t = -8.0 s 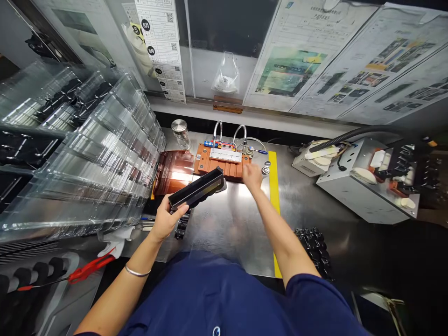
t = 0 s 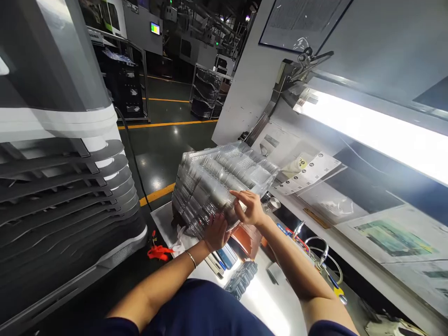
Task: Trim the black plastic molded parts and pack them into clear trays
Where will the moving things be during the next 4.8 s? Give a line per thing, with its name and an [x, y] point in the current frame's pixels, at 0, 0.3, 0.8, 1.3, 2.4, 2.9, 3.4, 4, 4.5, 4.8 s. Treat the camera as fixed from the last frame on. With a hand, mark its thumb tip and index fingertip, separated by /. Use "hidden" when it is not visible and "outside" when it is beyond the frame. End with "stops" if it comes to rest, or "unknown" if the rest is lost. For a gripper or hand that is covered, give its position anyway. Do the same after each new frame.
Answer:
empty clear plastic tray: [227, 173] [228, 173] [250, 60] [225, 53] [203, 156] stops
amber film strip: hidden hidden hidden hidden [252, 230] [251, 251] [276, 267] [289, 285] [324, 315] [304, 278]
right hand: [235, 201]/[228, 193] [234, 197]/[231, 190] [286, 92]/[280, 103] [259, 138]/[250, 139] [246, 249]/[243, 247] [256, 258]/[253, 254] [288, 267]/[281, 265] [312, 287]/[310, 291] [327, 324]/[321, 324] [318, 281]/[313, 280]

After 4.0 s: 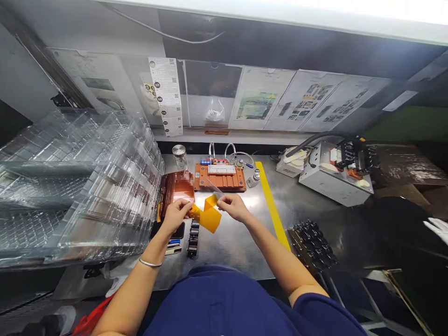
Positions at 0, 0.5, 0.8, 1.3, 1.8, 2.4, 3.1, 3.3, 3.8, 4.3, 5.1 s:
black plastic molded part: [193, 238] [193, 238] [193, 238] [193, 238] [193, 238] [193, 238] [218, 190] [222, 180] [223, 174] [222, 174] [227, 204]
amber film strip: [208, 215] [243, 201] [222, 192] [224, 171] [223, 170] [222, 169] [222, 170] [222, 170] hidden hidden hidden
left hand: [193, 204]/[191, 206] [171, 205]/[164, 200] [206, 182]/[207, 186] [214, 171]/[210, 174] [211, 171]/[208, 172] [210, 171]/[207, 173] [191, 188]/[191, 187] [217, 186]/[218, 183] [218, 179]/[220, 176] [219, 177]/[219, 176] [211, 216]/[221, 207]
right hand: [218, 202]/[219, 206] [245, 205]/[243, 209] [231, 184]/[229, 186] [236, 174]/[237, 176] [234, 173]/[237, 175] [234, 178]/[235, 180] [222, 185]/[223, 189] [228, 177]/[228, 184] [249, 167]/[248, 166] [253, 161]/[251, 162] [236, 211]/[231, 207]

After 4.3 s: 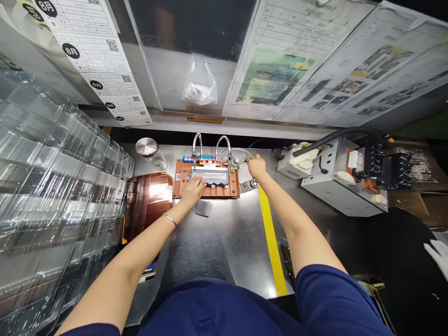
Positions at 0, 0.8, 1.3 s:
black plastic molded part: [210, 176] [210, 232] [76, 307]
left hand: [205, 184]/[206, 181] [184, 269]/[197, 265] outside
right hand: [251, 162]/[248, 162] [223, 243]/[217, 234] [182, 297]/[179, 290]

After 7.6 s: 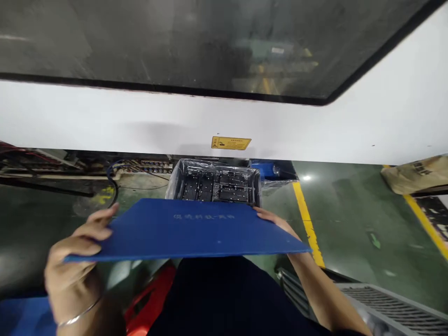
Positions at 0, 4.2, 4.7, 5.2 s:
blue plastic board: [196, 229] [212, 204] stops
clear plastic bag: hidden [206, 198] [195, 204] [200, 210]
right hand: [262, 213]/[254, 207] [302, 195]/[301, 191] [233, 187]/[229, 184] [257, 252]/[252, 250]

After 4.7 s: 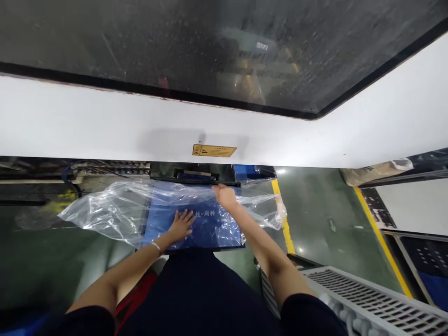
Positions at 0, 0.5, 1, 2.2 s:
clear plastic bag: [175, 212] [181, 218] [186, 219] [195, 215]
left hand: [189, 228]/[196, 219] [173, 232]/[179, 225] [160, 211]/[164, 205] [210, 188]/[208, 194]
right hand: [217, 193]/[213, 189] [240, 257]/[235, 256] [216, 218]/[211, 212] [206, 210]/[204, 203]

